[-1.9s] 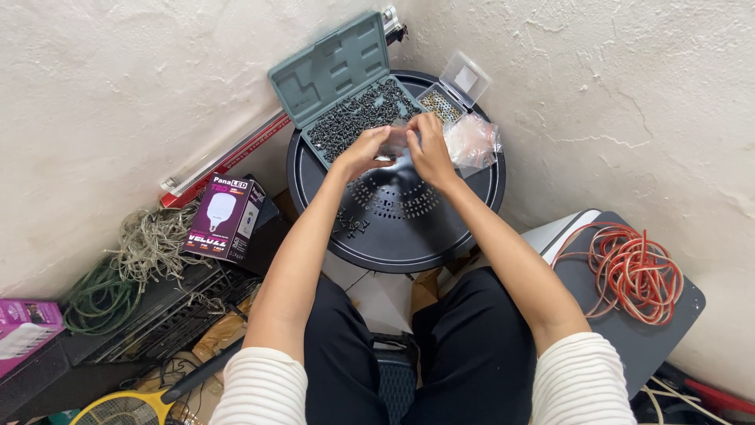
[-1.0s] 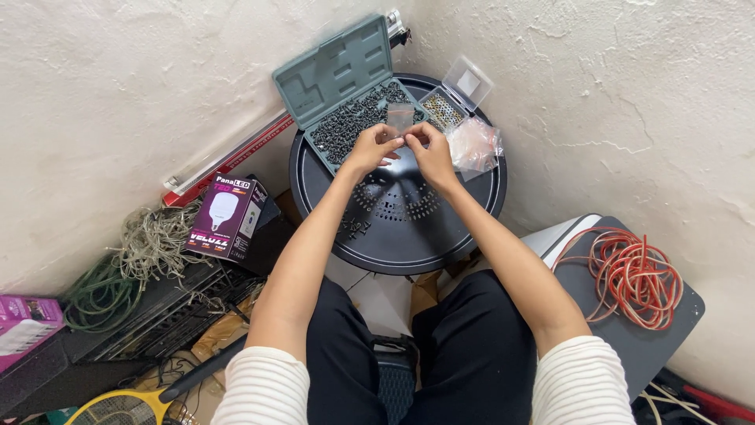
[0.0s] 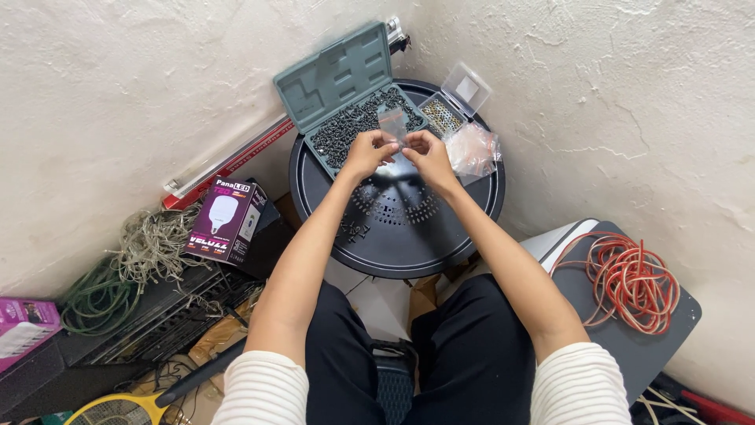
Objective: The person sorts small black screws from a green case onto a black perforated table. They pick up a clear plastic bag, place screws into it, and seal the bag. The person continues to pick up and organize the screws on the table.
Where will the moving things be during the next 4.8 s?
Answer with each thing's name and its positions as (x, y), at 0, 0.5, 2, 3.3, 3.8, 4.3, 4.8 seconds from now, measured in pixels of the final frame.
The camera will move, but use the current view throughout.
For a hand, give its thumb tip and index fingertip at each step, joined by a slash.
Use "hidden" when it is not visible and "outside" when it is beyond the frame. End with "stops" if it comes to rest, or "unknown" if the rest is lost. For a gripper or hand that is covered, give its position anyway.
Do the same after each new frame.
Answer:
small clear zip bag with screws: (394, 129) (403, 137) (402, 144) (427, 148) (459, 178) (472, 197) (473, 195)
left hand: (395, 147)/(395, 142) (399, 144)/(399, 140) (400, 134)/(403, 137) (422, 159)/(420, 154) (447, 184)/(441, 175) (452, 197)/(449, 190) (466, 190)/(460, 188)
right hand: (402, 151)/(404, 138) (402, 142)/(405, 137) (410, 132)/(410, 134) (433, 138)/(435, 127) (475, 180)/(474, 180) (494, 199)/(497, 201) (471, 199)/(482, 199)

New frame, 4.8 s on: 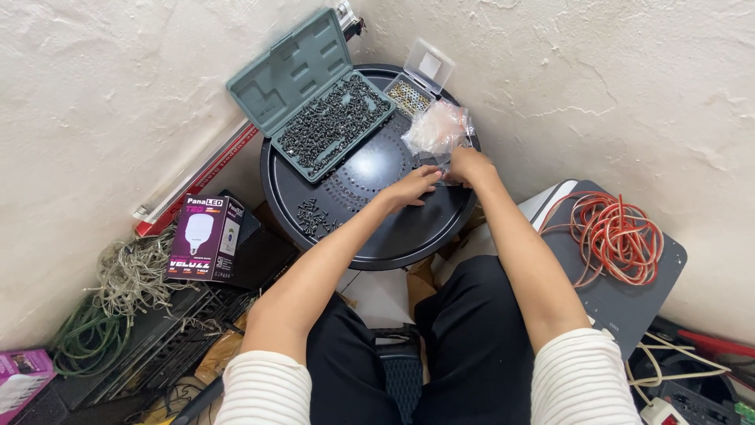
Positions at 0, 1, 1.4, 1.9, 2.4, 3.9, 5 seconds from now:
left hand: (440, 172)/(435, 170) (330, 181)/(329, 190) (334, 152)/(336, 157) (330, 169)/(323, 167) (332, 173)/(325, 173) (332, 174)/(329, 167) (329, 165)/(327, 184)
right hand: (449, 179)/(459, 177) (356, 230)/(344, 215) (347, 232)/(341, 224) (353, 215)/(343, 211) (357, 207)/(345, 195) (388, 159)/(382, 154) (353, 193)/(349, 184)

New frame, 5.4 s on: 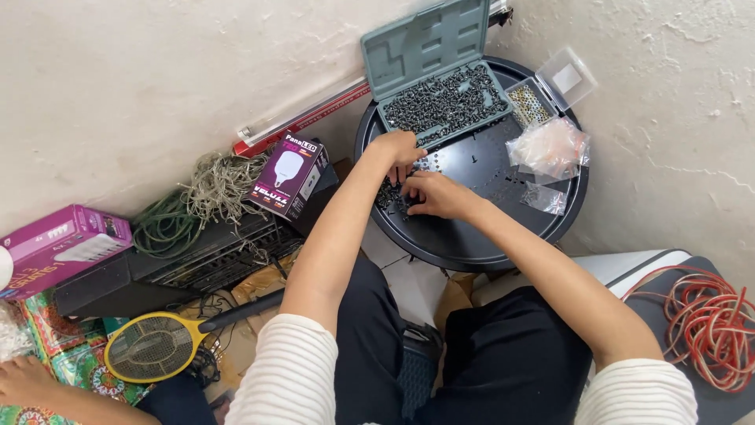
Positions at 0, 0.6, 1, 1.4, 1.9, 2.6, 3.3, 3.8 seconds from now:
small bunch of black screws: hidden hidden hidden (433, 161) (470, 156) (459, 144) (466, 143) (467, 149)
left hand: (423, 154)/(405, 176) (418, 160)/(401, 176) (424, 156)/(411, 171) (451, 133)/(444, 151) (455, 114)/(464, 139) (448, 125)/(443, 139) (443, 169)/(450, 139) (444, 151)/(447, 145)
right hand: (411, 213)/(408, 196) (410, 208)/(407, 203) (412, 205)/(409, 205) (437, 169)/(438, 164) (474, 152)/(478, 145) (485, 157)/(483, 141) (466, 159)/(468, 134) (473, 166)/(466, 142)

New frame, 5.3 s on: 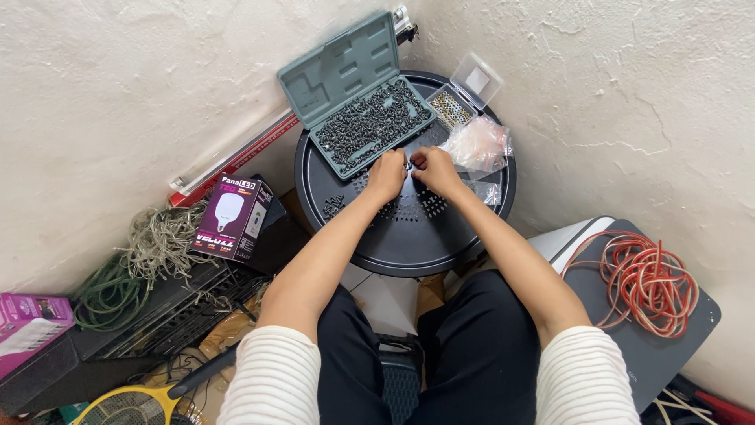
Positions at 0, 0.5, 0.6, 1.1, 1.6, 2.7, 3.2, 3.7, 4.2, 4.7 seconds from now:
left hand: (403, 173)/(400, 164) (401, 171)/(400, 166) (394, 171)/(393, 173) (355, 177)/(356, 185) (352, 181)/(355, 183) (389, 178)/(389, 177) (383, 174)/(389, 168) (385, 175)/(392, 168) (385, 172)/(393, 165) (380, 172)/(386, 168)
right hand: (415, 176)/(414, 160) (415, 174)/(412, 150) (413, 172)/(408, 150) (360, 215)/(361, 206) (358, 213)/(357, 209) (422, 168)/(421, 167) (415, 174)/(414, 170) (415, 173)/(417, 169) (427, 168)/(423, 161) (420, 181)/(420, 161)

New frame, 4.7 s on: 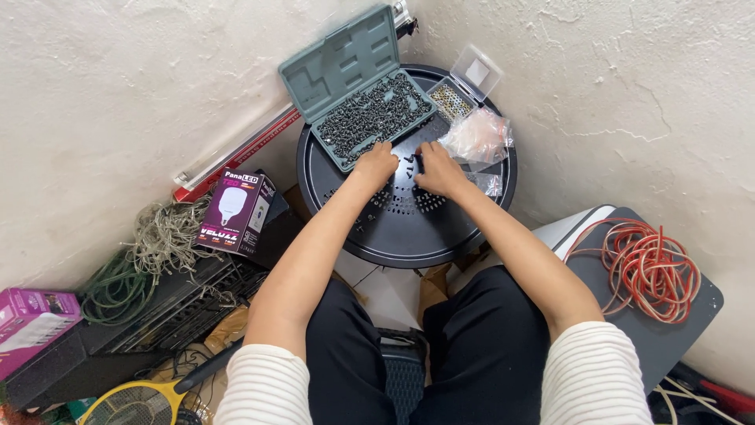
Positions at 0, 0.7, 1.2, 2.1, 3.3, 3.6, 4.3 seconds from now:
left hand: (379, 167)/(385, 163) (384, 176)/(390, 171) (398, 187)/(403, 169) (380, 154)/(383, 153) (394, 169)/(395, 164) (393, 174)/(392, 167) (388, 166)/(393, 163)
right hand: (419, 175)/(419, 154) (415, 174)/(419, 163) (415, 174)/(417, 170) (417, 172)/(416, 161) (412, 180)/(410, 168) stops

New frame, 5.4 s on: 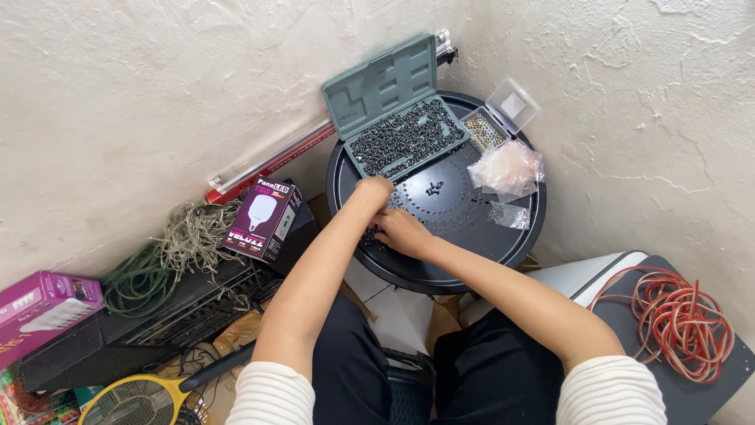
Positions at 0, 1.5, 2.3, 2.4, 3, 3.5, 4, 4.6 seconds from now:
left hand: (377, 202)/(381, 199) (376, 198)/(382, 198) (379, 199)/(383, 200) (380, 200)/(383, 201) (409, 166)/(411, 182) (427, 153)/(425, 163) (433, 164)/(435, 166) (416, 168)/(420, 170)
right hand: (377, 236)/(375, 228) (374, 237)/(370, 225) (389, 223)/(386, 219) (390, 222)/(387, 218) (409, 195)/(410, 186) (431, 186)/(428, 174) (449, 184)/(444, 176) (451, 185)/(446, 180)

